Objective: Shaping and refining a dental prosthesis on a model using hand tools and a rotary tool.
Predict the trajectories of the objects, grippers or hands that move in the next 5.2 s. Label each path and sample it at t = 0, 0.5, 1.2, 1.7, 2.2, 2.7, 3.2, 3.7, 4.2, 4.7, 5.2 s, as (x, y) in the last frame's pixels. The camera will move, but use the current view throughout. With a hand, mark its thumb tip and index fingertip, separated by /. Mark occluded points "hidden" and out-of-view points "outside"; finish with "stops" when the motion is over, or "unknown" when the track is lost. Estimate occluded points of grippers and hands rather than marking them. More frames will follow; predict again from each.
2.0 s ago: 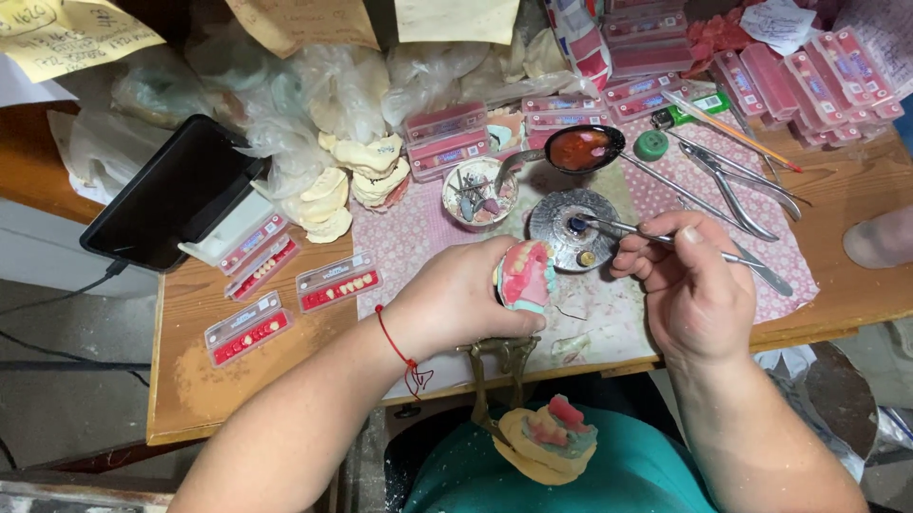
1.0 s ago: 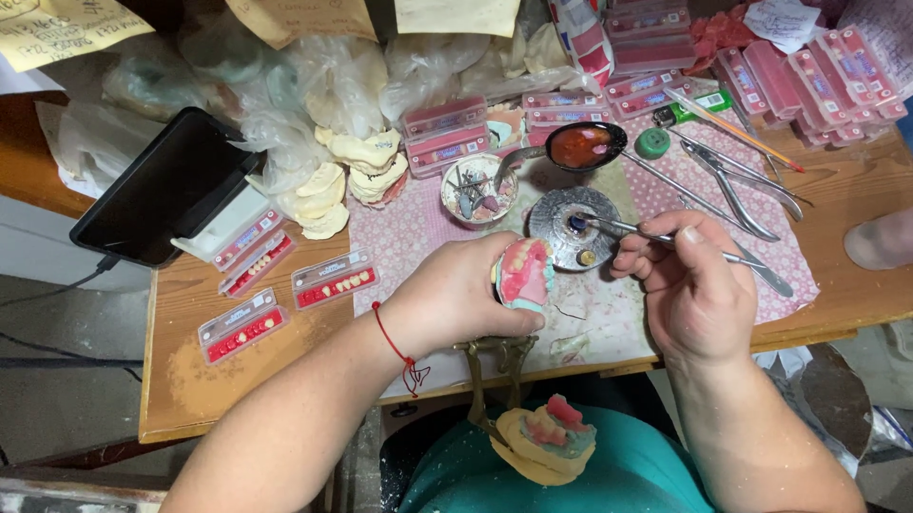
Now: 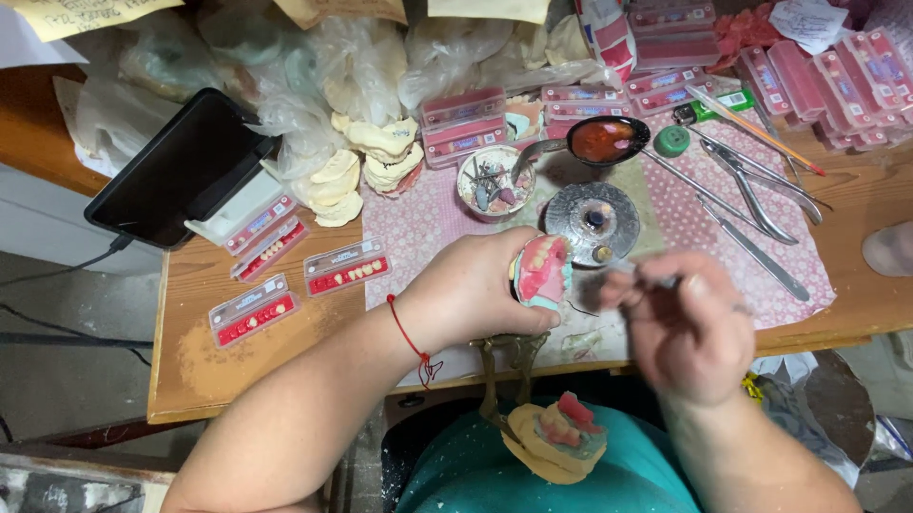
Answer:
thin metal wax spatula: (666, 285) (616, 306) (613, 307) (627, 309) (708, 172) (643, 256) (615, 312) (634, 311) (614, 313) (612, 316) (615, 320)
left hand: (552, 322)/(539, 269) (554, 322)/(550, 251) (551, 320)/(548, 253) (551, 320)/(550, 254) (547, 320)/(535, 267) (544, 318)/(534, 265) (545, 317)/(535, 269) stops
right hand: (690, 286)/(651, 271) (638, 319)/(599, 304) (636, 319)/(602, 310) (656, 314)/(612, 310) (723, 156)/(691, 156) (679, 245)/(645, 247) (635, 328)/(601, 310) (647, 322)/(614, 308) (634, 328)/(604, 318) (628, 332)/(600, 324) (632, 337)/(598, 323)

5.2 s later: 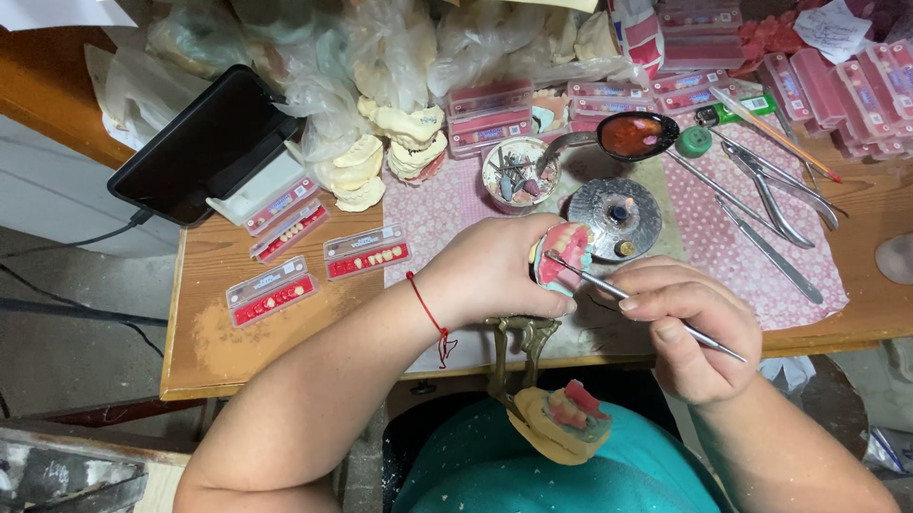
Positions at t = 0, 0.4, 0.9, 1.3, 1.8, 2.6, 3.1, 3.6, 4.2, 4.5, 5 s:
denture models on a brass articulator: (564, 259) (564, 261) (558, 260) (557, 260) (528, 246) (353, 285) (358, 299) (437, 317) (545, 315) (532, 304) (530, 301)
thin metal wax spatula: (648, 308) (649, 309) (785, 167) (772, 172) (707, 239) (710, 244) (710, 244) (710, 244) (710, 244) (710, 244) (713, 234)
left hand: (567, 310)/(564, 262) (567, 311)/(566, 261) (565, 310)/(557, 258) (564, 310)/(556, 260) (538, 300)/(536, 244) (380, 345)/(376, 259) (378, 353)/(376, 273) (435, 372)/(456, 290) (514, 359)/(537, 313) (517, 351)/(530, 303) (518, 348)/(524, 298)
right hand: (664, 325)/(628, 312) (668, 322)/(631, 311) (793, 143)/(753, 151) (787, 161)/(754, 166) (712, 248)/(709, 235) (534, 314)/(530, 308) (432, 283)/(434, 276) (523, 286)/(520, 282) (612, 305)/(612, 284) (664, 283)/(663, 280) (724, 243)/(721, 254)

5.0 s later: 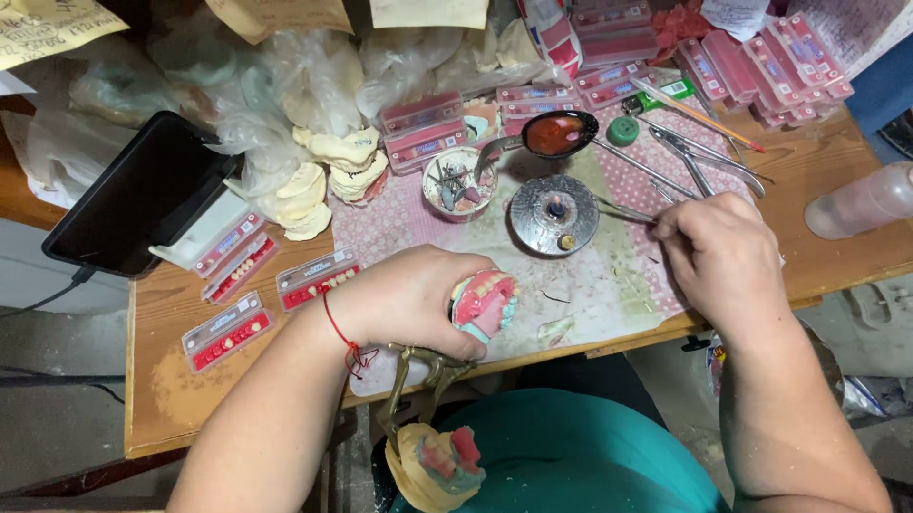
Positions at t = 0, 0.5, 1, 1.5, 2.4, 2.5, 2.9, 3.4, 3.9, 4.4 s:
thin metal wax spatula: (651, 218) (711, 151) (656, 155) (596, 278) (647, 257) (676, 177) (666, 161) (568, 325) (556, 349) (678, 213)
right hand: (663, 225)/(661, 236) (704, 147)/(691, 128) (666, 140)/(642, 146) (624, 268)/(595, 270) (670, 259)/(652, 256) (702, 165)/(675, 164) (683, 147)/(654, 148) (583, 340)/(557, 319) (568, 366)/(539, 345) (677, 208)/(658, 194)

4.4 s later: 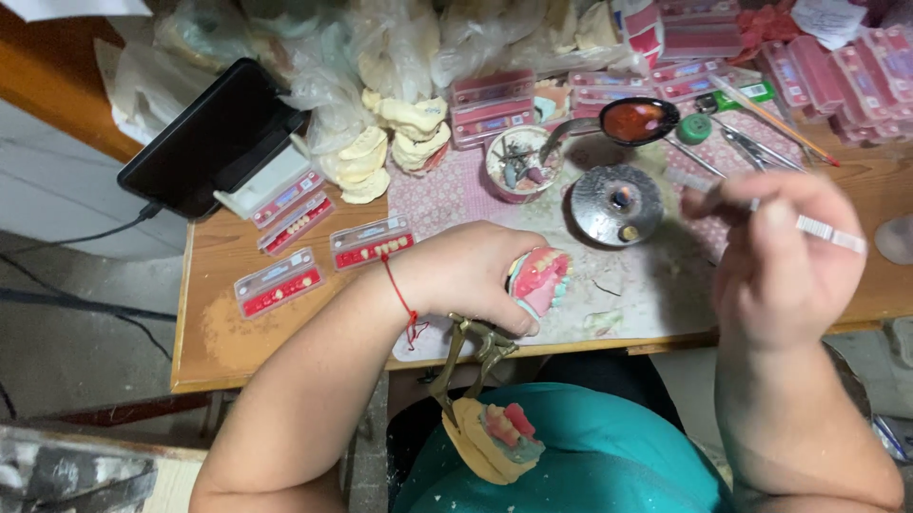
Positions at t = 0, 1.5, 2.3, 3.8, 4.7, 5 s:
thin metal wax spatula: (763, 211) (714, 222) stops
left hand: (528, 331)/(528, 279) (523, 328)/(530, 285) (519, 328)/(531, 284) (528, 338)/(540, 299) stops
right hand: (766, 205)/(741, 190) (688, 277)/(671, 263) (678, 268)/(677, 268) (629, 281)/(635, 272) stops

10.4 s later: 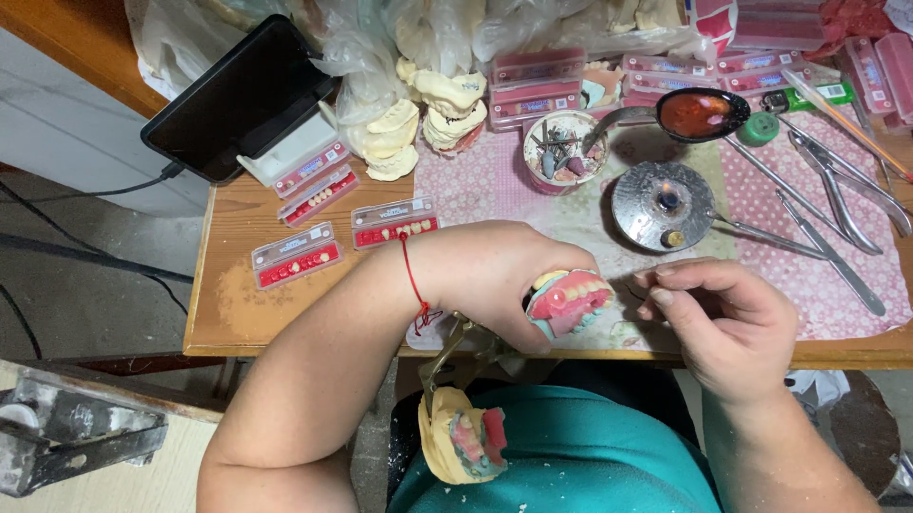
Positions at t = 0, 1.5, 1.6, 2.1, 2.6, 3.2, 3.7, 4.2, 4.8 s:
right hand: (661, 292)/(665, 284) (557, 320)/(561, 306) (555, 321)/(558, 307) (555, 323)/(559, 309) (553, 325)/(555, 312) (555, 321)/(557, 312) stops

